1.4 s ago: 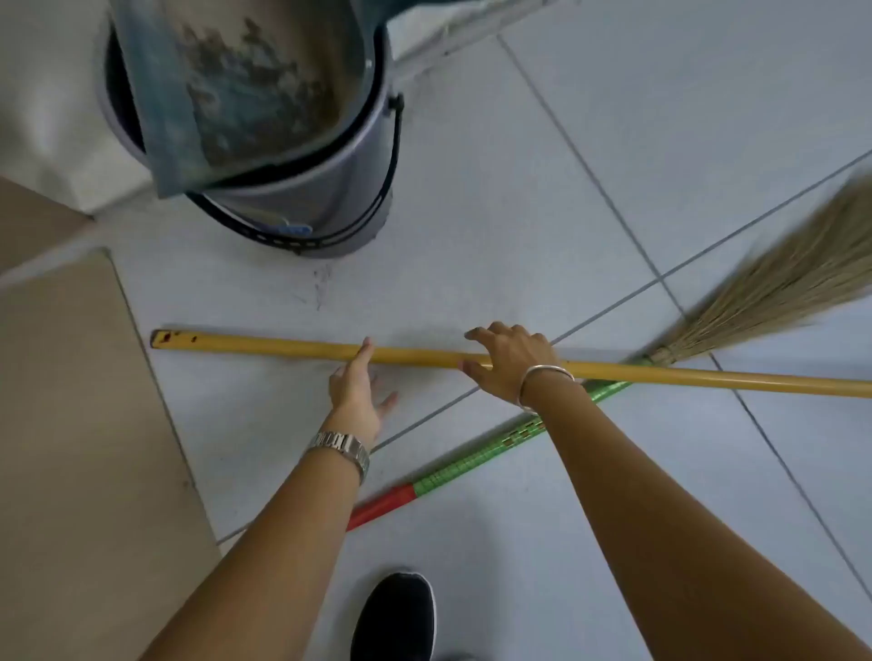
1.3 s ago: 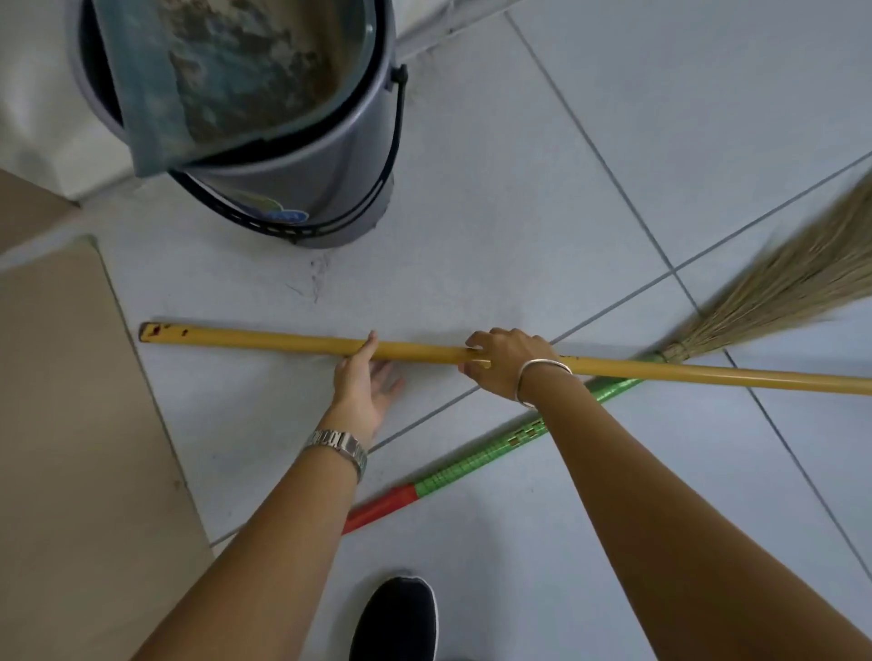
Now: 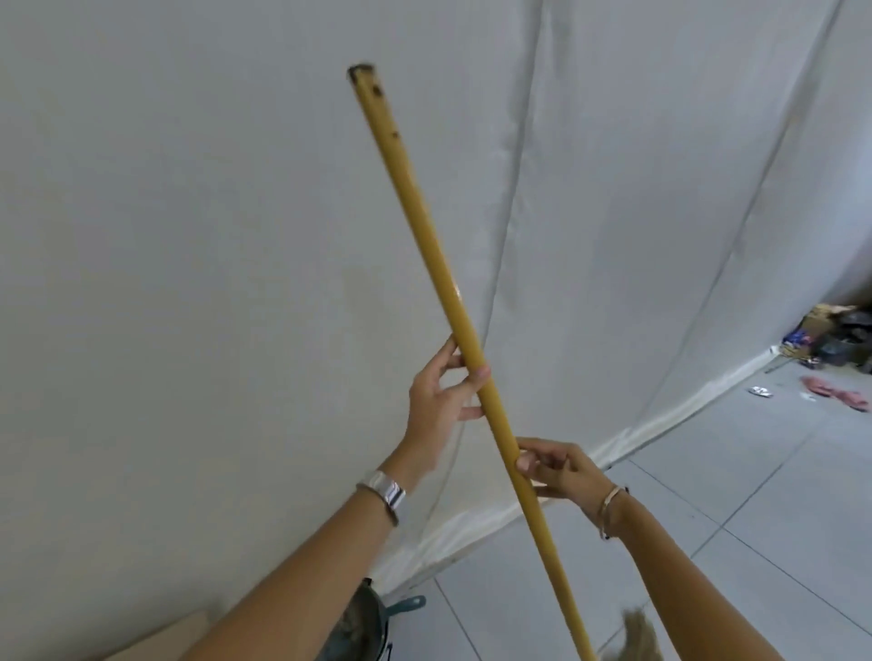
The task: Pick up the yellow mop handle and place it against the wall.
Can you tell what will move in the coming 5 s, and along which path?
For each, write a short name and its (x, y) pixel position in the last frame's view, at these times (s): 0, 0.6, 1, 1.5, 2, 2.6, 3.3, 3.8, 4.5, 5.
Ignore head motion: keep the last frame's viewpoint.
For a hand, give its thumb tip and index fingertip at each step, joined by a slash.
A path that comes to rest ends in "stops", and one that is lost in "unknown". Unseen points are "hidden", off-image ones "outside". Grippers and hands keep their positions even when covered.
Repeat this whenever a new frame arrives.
yellow-handled mop with blue head: (552, 566) (588, 633) (228, 580) outside outside outside outside stops
left hand: (488, 372)/(472, 336) (630, 248)/(614, 171) outside outside outside outside outside outside (367, 471)/(339, 433) outside
right hand: (516, 467)/(504, 448) (609, 468)/(587, 428) (231, 350)/(247, 310) outside outside outside outside outside (413, 461)/(425, 427) outside

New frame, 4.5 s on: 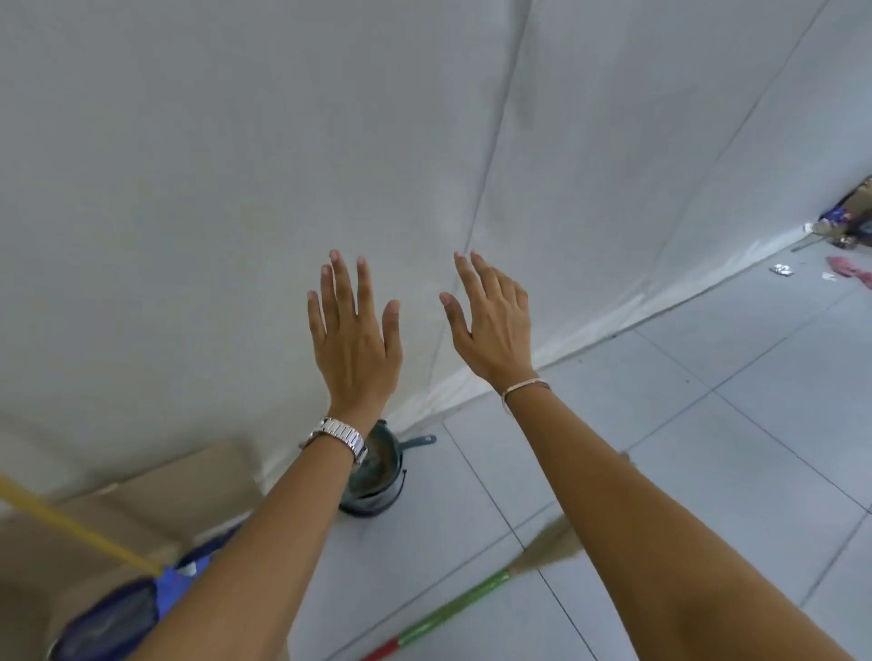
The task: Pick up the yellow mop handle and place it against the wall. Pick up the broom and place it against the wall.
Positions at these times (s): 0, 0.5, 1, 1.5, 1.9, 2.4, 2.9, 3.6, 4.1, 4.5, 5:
grass broom with red and green handle: (499, 578) (499, 578) (499, 578) (490, 563) (468, 521) (431, 465) (308, 387) outside outside outside outside
left hand: (393, 299)/(357, 256) (413, 535)/(388, 524) (395, 642)/outside (380, 600)/(364, 611) (353, 490)/(338, 490) (361, 340)/(351, 331) outside unknown
right hand: (447, 293)/(460, 256) (462, 510)/(463, 490) (443, 609)/(440, 592) (437, 586)/(436, 578) (415, 513)/(411, 504) (402, 429)/(405, 417) (277, 291)/(287, 258) outside outside outside outside

